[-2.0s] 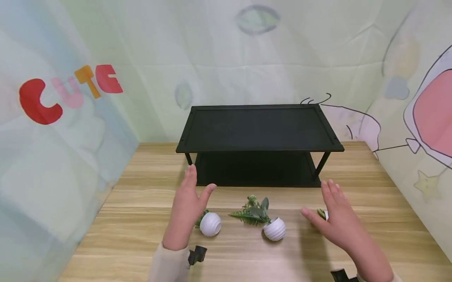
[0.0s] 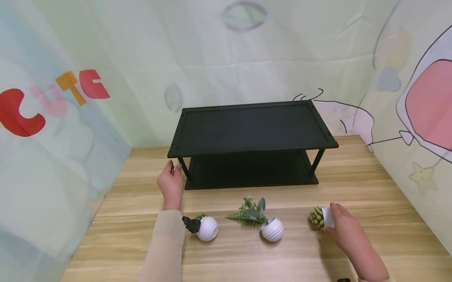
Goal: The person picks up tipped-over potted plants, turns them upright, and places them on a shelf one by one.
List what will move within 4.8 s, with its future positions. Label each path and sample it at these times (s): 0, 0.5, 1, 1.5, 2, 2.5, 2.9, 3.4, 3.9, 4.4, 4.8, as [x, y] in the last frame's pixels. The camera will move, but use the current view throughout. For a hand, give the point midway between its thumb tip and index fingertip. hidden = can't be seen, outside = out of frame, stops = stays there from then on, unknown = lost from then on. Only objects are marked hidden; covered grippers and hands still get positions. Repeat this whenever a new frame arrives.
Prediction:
right hand: [319, 214] [319, 213] [318, 213] [318, 213] [318, 213] [318, 213] [316, 214] [315, 213] [313, 218] [308, 221] [309, 221]

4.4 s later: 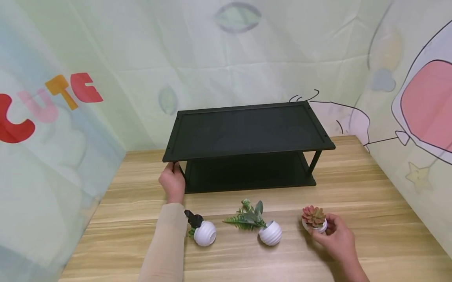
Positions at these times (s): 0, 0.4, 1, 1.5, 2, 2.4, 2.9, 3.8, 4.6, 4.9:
pink-green succulent in white pot: [315, 219] [315, 220] [315, 221] [315, 220] [315, 220] [315, 220] [316, 221] [319, 203] [314, 173] [315, 163]
right hand: [307, 223] [307, 223] [307, 223] [307, 224] [306, 222] [307, 222] [307, 223] [311, 206] [307, 176] [308, 167]

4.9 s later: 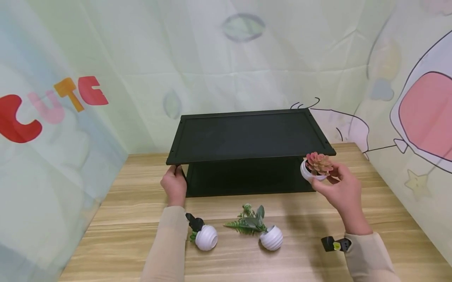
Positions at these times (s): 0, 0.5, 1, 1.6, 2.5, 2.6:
pink-green succulent in white pot: [316, 168] [318, 149] [315, 141] [311, 134] [307, 134] [307, 134]
right hand: [309, 171] [309, 154] [308, 145] [304, 139] stops

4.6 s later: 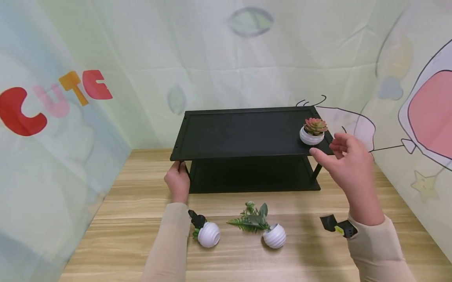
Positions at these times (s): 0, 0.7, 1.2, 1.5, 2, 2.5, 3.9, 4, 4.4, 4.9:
right hand: [313, 142] [293, 172] [279, 195] [275, 204] [272, 217] [271, 227] [265, 232] stops

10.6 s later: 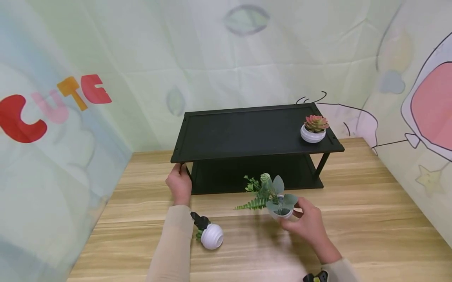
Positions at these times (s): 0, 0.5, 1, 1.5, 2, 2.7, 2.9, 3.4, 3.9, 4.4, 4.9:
leafy fern plant in white pot: [275, 199] [274, 184] [275, 163] [272, 143] [271, 128] [266, 124] stops
right hand: [273, 208] [273, 195] [274, 175] [273, 159] [271, 142] [264, 136] [263, 137] [263, 137] [263, 137] [262, 137] [268, 138]

